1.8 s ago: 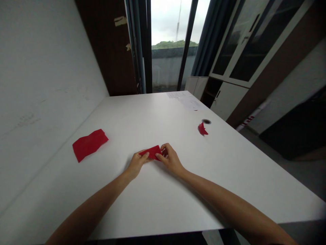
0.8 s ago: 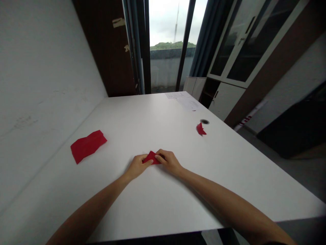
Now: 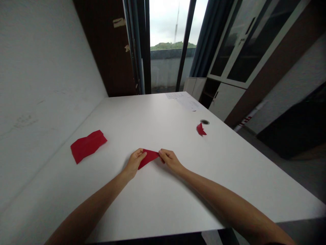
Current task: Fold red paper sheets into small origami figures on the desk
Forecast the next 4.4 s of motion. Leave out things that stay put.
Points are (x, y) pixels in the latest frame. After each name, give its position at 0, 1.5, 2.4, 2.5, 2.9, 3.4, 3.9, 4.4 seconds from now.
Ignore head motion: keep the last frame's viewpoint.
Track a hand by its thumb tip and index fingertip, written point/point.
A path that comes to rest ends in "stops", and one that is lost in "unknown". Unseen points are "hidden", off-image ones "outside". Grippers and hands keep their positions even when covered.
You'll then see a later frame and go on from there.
red origami paper: (148, 157) (155, 156) (151, 160) (151, 160) (153, 157) (153, 159) (156, 163) (158, 159)
left hand: (147, 153)/(146, 154) (150, 158)/(147, 155) (148, 153)/(149, 157) (149, 154)/(149, 157) (153, 156)/(154, 155) (148, 154)/(149, 150) (149, 157)/(152, 154) (154, 161)/(156, 154)
right hand: (160, 151)/(162, 161) (155, 157)/(153, 155) (154, 159)/(152, 159) (155, 160)/(153, 160) (156, 161)/(152, 160) (154, 162)/(152, 163) (157, 163)/(156, 162) (159, 159)/(158, 154)

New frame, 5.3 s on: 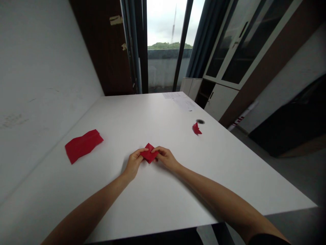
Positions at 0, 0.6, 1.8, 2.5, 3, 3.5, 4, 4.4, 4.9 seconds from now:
red origami paper: (149, 153) (149, 151) (148, 161) (151, 156) stops
left hand: (146, 155)/(147, 150) (145, 152)/(147, 150) (147, 153)/(147, 157) (147, 154)/(148, 157) (148, 155)/(148, 157) (146, 152)/(148, 158) (150, 157)/(151, 154) (150, 157)/(148, 151) (149, 156)/(150, 150)
right hand: (155, 154)/(152, 152) (155, 153)/(153, 150) (153, 156)/(152, 154) (151, 158)/(150, 158) (152, 156)/(153, 160) (154, 156)/(152, 157) (154, 157)/(154, 157) (155, 154)/(155, 153) (153, 154)/(154, 151)

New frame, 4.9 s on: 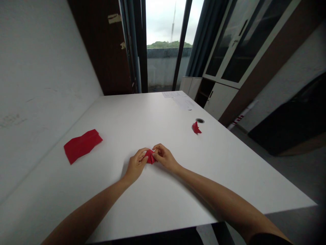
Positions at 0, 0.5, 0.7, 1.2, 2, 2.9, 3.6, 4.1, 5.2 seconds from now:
red origami paper: (150, 157) (150, 160) (150, 160) (148, 153) (145, 152) (146, 153) (149, 158) (150, 159) (152, 154)
left hand: (149, 157)/(149, 150) (148, 157)/(151, 157) (148, 156)/(151, 156) (140, 150)/(141, 151) (137, 148)/(137, 149) (140, 150)/(140, 150) (146, 159)/(145, 160) (145, 160)/(145, 162) (144, 157)/(141, 158)
right hand: (153, 154)/(154, 151) (152, 158)/(152, 160) (153, 156)/(154, 159) (157, 151)/(157, 151) (155, 156)/(153, 154) (151, 157)/(154, 157) (152, 159)/(154, 159) (153, 159)/(155, 161) (160, 154)/(163, 155)

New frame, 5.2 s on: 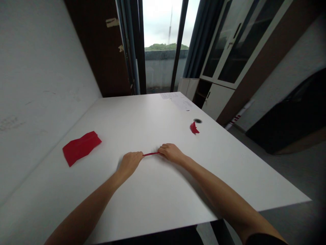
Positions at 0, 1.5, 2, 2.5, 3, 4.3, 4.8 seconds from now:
red origami paper: (151, 154) (199, 127) stops
red origami paper: (81, 148) (125, 143) (144, 146) (148, 138) (149, 146) (150, 153) (150, 151)
left hand: (143, 157)/(140, 159) (130, 152)/(132, 147) (143, 160)/(147, 152) (131, 152)/(134, 139) (133, 147)/(131, 138) (137, 151)/(135, 149) (142, 156)/(138, 147)
right hand: (159, 154)/(161, 155) (181, 133)/(182, 130) (156, 152)/(152, 151) (162, 145)/(162, 144) (167, 143)/(163, 145) (163, 142)/(165, 144) (163, 141)/(165, 143)

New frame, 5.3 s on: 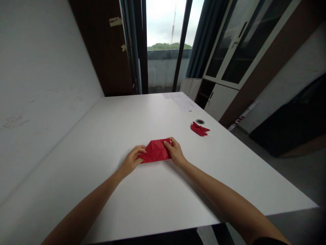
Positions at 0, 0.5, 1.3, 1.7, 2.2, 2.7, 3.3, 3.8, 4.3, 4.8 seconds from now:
red origami paper: (155, 150) (155, 149) (151, 146) (149, 148) (147, 157) (151, 149) (148, 149) (146, 149) (146, 152) (147, 149)
left hand: (143, 159)/(145, 155) (143, 156)/(146, 154) (146, 156)/(147, 147) (145, 151)/(146, 149) (143, 153)/(142, 156) (149, 156)/(150, 148) (145, 156)/(149, 148) (141, 150)/(146, 146) (143, 147)/(139, 138) (141, 150)/(143, 144)
right hand: (164, 141)/(166, 144) (163, 143)/(162, 143) (156, 150)/(156, 150) (155, 153)/(157, 151) (154, 155)/(149, 149) (151, 161)/(147, 150) (155, 151)/(154, 146) (149, 150)/(149, 147) (151, 146)/(149, 144) (156, 147)/(151, 145)

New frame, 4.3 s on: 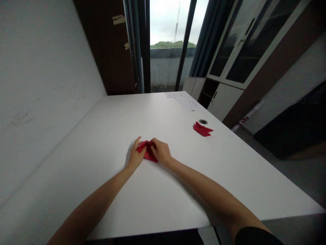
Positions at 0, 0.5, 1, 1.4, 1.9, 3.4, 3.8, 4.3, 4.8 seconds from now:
red origami paper: (148, 151) (149, 149) (149, 145) (148, 144) (149, 148) (145, 154) (144, 152) (143, 152) (148, 147)
left hand: (145, 147)/(141, 137) (143, 149)/(145, 143) (142, 148)/(143, 144) (143, 148)/(144, 142) (143, 146)/(143, 145) (140, 144)/(140, 149) (139, 143)/(139, 144) (138, 143)/(137, 144) (144, 146)/(147, 146)
right hand: (153, 146)/(151, 144) (158, 147)/(154, 144) (158, 145)/(154, 142) (156, 147)/(153, 144) (155, 143)/(157, 147) (155, 143)/(156, 148) (152, 148)/(151, 148) (147, 159)/(146, 154) (149, 151)/(148, 152)

